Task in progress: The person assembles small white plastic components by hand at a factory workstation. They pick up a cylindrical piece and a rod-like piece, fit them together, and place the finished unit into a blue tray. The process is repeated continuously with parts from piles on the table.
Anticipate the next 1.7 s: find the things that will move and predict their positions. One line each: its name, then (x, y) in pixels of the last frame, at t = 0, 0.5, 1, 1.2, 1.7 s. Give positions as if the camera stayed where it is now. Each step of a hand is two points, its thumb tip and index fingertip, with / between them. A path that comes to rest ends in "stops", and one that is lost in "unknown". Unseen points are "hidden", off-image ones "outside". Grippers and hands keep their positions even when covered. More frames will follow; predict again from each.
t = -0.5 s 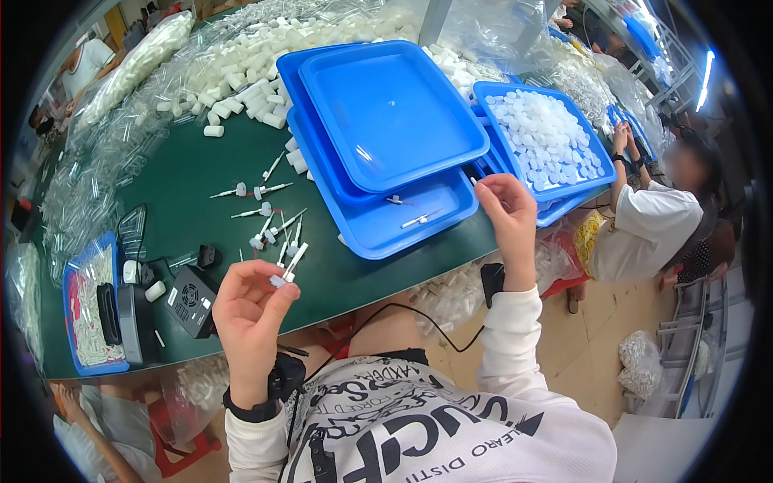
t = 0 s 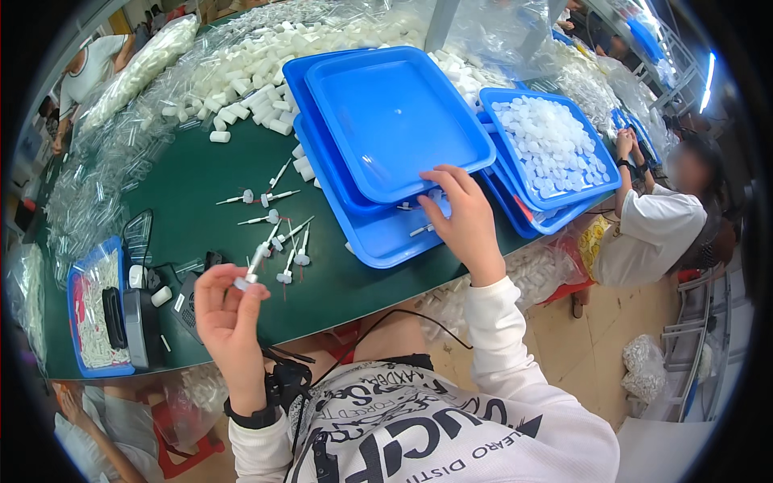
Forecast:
white plastic rod-and-cap assembly: (250, 273) (215, 275) (198, 294) (225, 311) (249, 338)
empty blue plastic tray: (400, 122) (406, 107) (391, 120) stops
left hand: (253, 288)/(232, 266) (216, 287)/(191, 263) (200, 304)/(187, 282) (223, 323)/(218, 303) (261, 342)/(252, 328)
right hand: (429, 200)/(432, 179) (441, 170)/(452, 150) (356, 238)/(343, 222) (268, 292)/(248, 280) (274, 280)/(276, 279)

